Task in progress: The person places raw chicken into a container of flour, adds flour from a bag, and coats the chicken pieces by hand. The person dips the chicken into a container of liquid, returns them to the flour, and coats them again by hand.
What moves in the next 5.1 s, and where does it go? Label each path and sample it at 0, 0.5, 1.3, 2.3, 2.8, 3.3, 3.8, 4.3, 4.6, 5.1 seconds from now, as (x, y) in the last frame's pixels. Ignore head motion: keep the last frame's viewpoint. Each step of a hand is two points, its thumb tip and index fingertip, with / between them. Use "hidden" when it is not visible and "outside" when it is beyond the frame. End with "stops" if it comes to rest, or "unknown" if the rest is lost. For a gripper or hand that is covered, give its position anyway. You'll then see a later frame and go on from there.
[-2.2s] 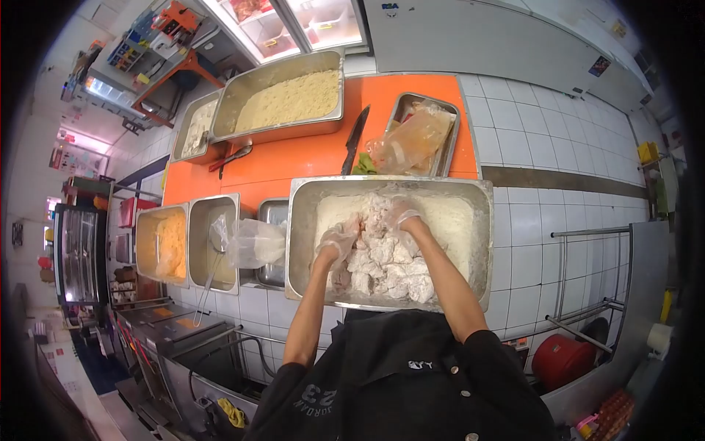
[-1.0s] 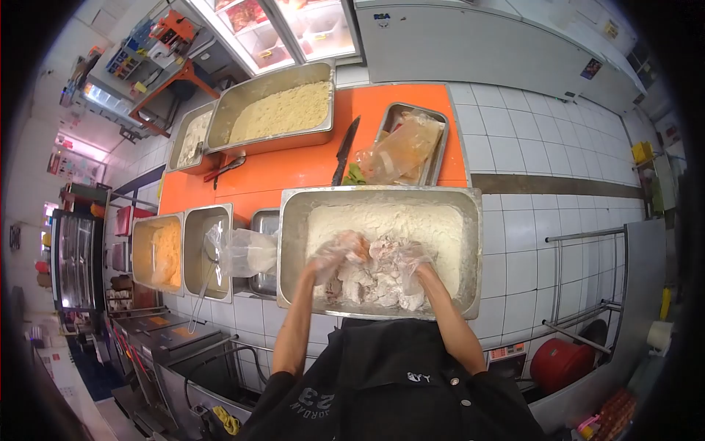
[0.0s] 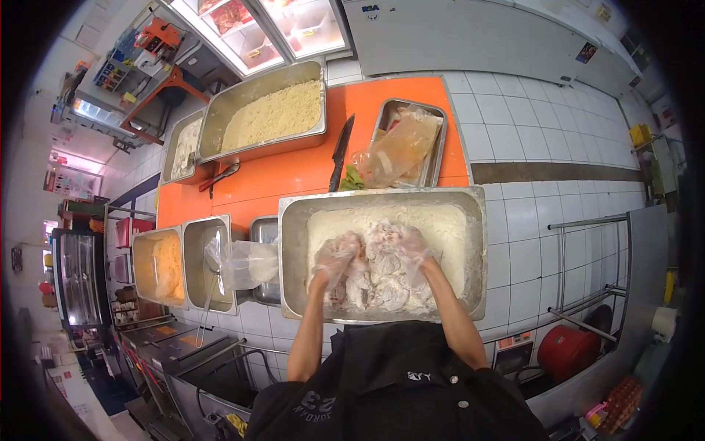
long-handled metal strainer: (213, 267) (213, 267) (213, 267) (213, 267) (213, 267) (211, 265) (202, 268) (225, 271) (282, 241) (190, 276)
handful of chicken pieces: (346, 247) (324, 246) (341, 242) (205, 256) (211, 251) (223, 243) (211, 250) (237, 242) (325, 235) (321, 228)
handful of chicken pieces: (386, 236) (389, 223) (396, 242) (405, 275) (348, 307) (338, 301) (353, 289) (387, 272) (383, 265) (192, 270)
heap of floured chicken pieces: (381, 278) (382, 271) (380, 284) (356, 283) stops
left hand: (349, 247)/(342, 244) (337, 237)/(343, 238) (339, 254)/(334, 251) (186, 277)/(188, 285) (193, 263)/(184, 263) (221, 293)/(218, 288) (213, 296)/(215, 294) (241, 307)/(242, 313) (284, 287)/(285, 288) (211, 312)/(212, 304)
right hand: (390, 238)/(389, 234) (392, 218)/(395, 206) (396, 240)/(400, 227) (419, 269)/(423, 259) (350, 304)/(355, 293) (340, 301)/(347, 288) (358, 290)/(364, 275) (413, 279)/(415, 265) (407, 269)/(405, 253) (207, 257)/(207, 244)

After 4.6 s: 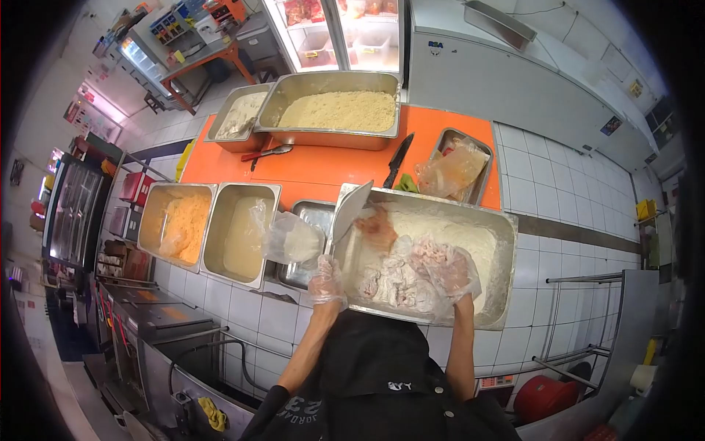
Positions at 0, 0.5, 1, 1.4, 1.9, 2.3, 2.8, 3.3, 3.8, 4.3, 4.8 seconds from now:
long-handled metal strainer: (347, 218) (263, 220) (223, 241) (249, 236) (245, 234) (238, 241) (241, 231) (342, 220) (229, 234) (249, 233) (249, 233)
handful of chicken pieces: (436, 260) (262, 216) (219, 234) (248, 228) (240, 225) (236, 229) (242, 219) (377, 242) (374, 243) stops
heap of floured chicken pieces: (401, 276) (401, 276) (401, 276) (401, 276) (401, 276) (401, 276) (401, 276) (401, 276) (401, 276) (401, 276) (424, 277)
left hand: (336, 264)/(333, 267) (259, 268)/(260, 260) (222, 273)/(224, 270) (244, 257)/(246, 261) (242, 256)/(242, 257) (244, 267)/(241, 269) (254, 273)/(250, 270) (328, 268)/(324, 257) (218, 260)/(216, 262) (392, 273)/(390, 263) (378, 272)/(365, 274)
right hand: (459, 265)/(455, 254) (284, 205)/(278, 196) (283, 175)/(276, 166) (329, 197)/(315, 181) (389, 240)/(371, 214) (462, 256)/(435, 223) (480, 263)/(475, 224) (524, 278)/(494, 237) (364, 230)/(323, 212) (369, 226)/(359, 211) (464, 267)/(471, 262)

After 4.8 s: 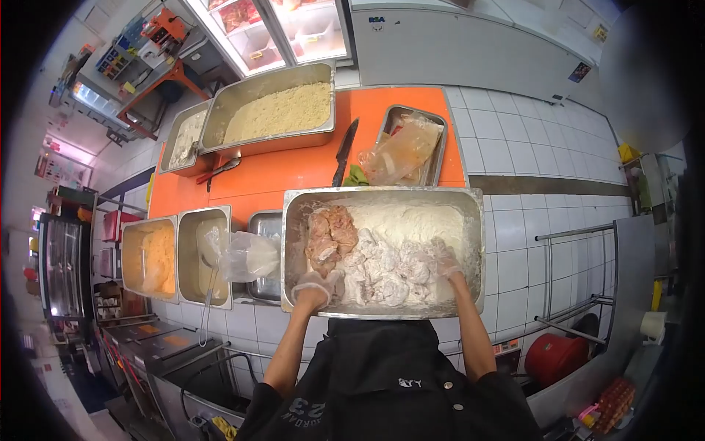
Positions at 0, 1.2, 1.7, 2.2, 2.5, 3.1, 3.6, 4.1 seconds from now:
heap of floured chicken pieces: (386, 272) (402, 271) (408, 259) (411, 263) (399, 257) (407, 257) (407, 256) (404, 263)
left hand: (336, 275)/(326, 279) (386, 241)/(375, 255) (391, 236)/(395, 251) (407, 245)/(398, 247) (379, 250)/(378, 246) (380, 254)/(378, 257) (395, 228)/(373, 221) (383, 228)/(370, 229)
right hand: (429, 254)/(436, 247) (432, 248)/(445, 241) (434, 239)/(431, 238) (426, 249)/(421, 245) (432, 270)/(437, 257) (432, 251)/(438, 246) (423, 230)/(433, 216) (427, 249)/(432, 240)

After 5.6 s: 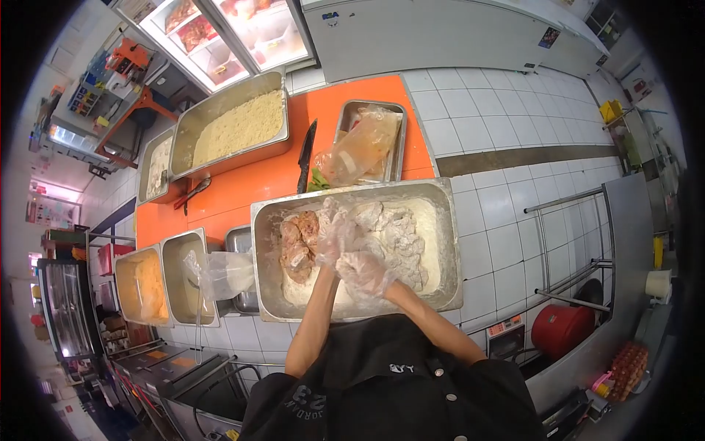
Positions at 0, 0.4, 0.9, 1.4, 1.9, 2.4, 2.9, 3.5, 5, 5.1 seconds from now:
handful of chicken pieces: hidden hidden (374, 219) (331, 217) (336, 257) (371, 224) (365, 227) (345, 212) (213, 257) (209, 256)
handful of chicken pieces: hidden hidden hidden (391, 220) (386, 225) (403, 241) (407, 234) (401, 235) (363, 279) (363, 279)
heap of floured chicken pieces: (392, 240) (385, 252) (388, 264) (380, 272) stops
left hand: (348, 215)/(350, 206) (375, 251)/(376, 231) (386, 230)/(376, 209) (335, 231)/(335, 223) (337, 264)/(338, 263) (374, 229)/(370, 238) (362, 237)/(355, 235) (353, 242)/(351, 240) (206, 299)/(208, 300) (201, 296)/(203, 298)
right hand: (340, 268)/(342, 270) (413, 253)/(420, 247) (405, 242)/(413, 228) (398, 254)/(411, 246) (388, 238)/(392, 225) (395, 246)/(404, 233) (401, 238)/(407, 228) (393, 242)/(396, 230) (384, 300)/(388, 285) (382, 299)/(386, 284)

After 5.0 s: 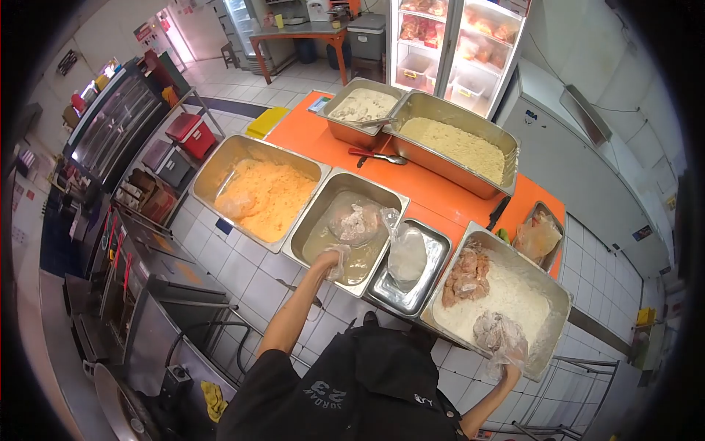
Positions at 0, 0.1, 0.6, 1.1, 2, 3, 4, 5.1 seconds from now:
long-handled metal strainer: (349, 226) (348, 227) (344, 222) (439, 229) (389, 238) (355, 228) (458, 239) (415, 243)
handful of chicken pieces: (357, 223) (356, 220) (345, 209) (412, 216) (473, 274) stops
handful of chicken pieces: (496, 331) (497, 331) (499, 323) (517, 331) (394, 231) (357, 221) (447, 224) (480, 271)
heap of floured chicken pieces: (506, 336) (506, 336) (506, 336) (506, 336) (506, 336) (506, 336) (502, 334) (487, 333)
left hand: (351, 258)/(349, 260) (350, 252)/(350, 255) (336, 254)/(338, 253) (421, 279)/(419, 277) (381, 290)/(378, 300) (355, 258)/(353, 260) (447, 278)/(440, 277) (497, 307)/(496, 299)
right hand: (508, 353)/(514, 344) (509, 351)/(515, 342) (511, 337)/(515, 329) (521, 328)/(523, 319) (418, 256)/(416, 238) (505, 296)/(515, 285) (548, 332)/(550, 326) (521, 339)/(519, 337)

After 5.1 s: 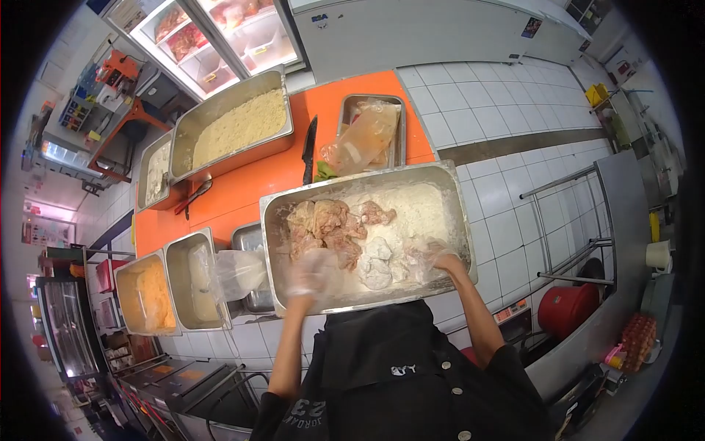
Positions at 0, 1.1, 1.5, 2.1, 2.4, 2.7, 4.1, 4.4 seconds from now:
heap of floured chicken pieces: (388, 262) (405, 250) (406, 253) (400, 242) (403, 251) (403, 251) (376, 224) (385, 234)
left hand: (328, 263)/(324, 255) (386, 256)/(372, 250) (386, 268)/(377, 265) (391, 258)/(382, 244) (392, 260)/(388, 247) (385, 259)/(382, 242) (390, 271)/(391, 264) (368, 266)/(368, 260)
right hand: (411, 257)/(416, 250) (420, 254)/(426, 242) (421, 246)/(415, 241) (399, 247)/(402, 230) (414, 245)/(418, 236) (424, 246)/(426, 236) (388, 214)/(389, 199) (399, 216)/(399, 213)

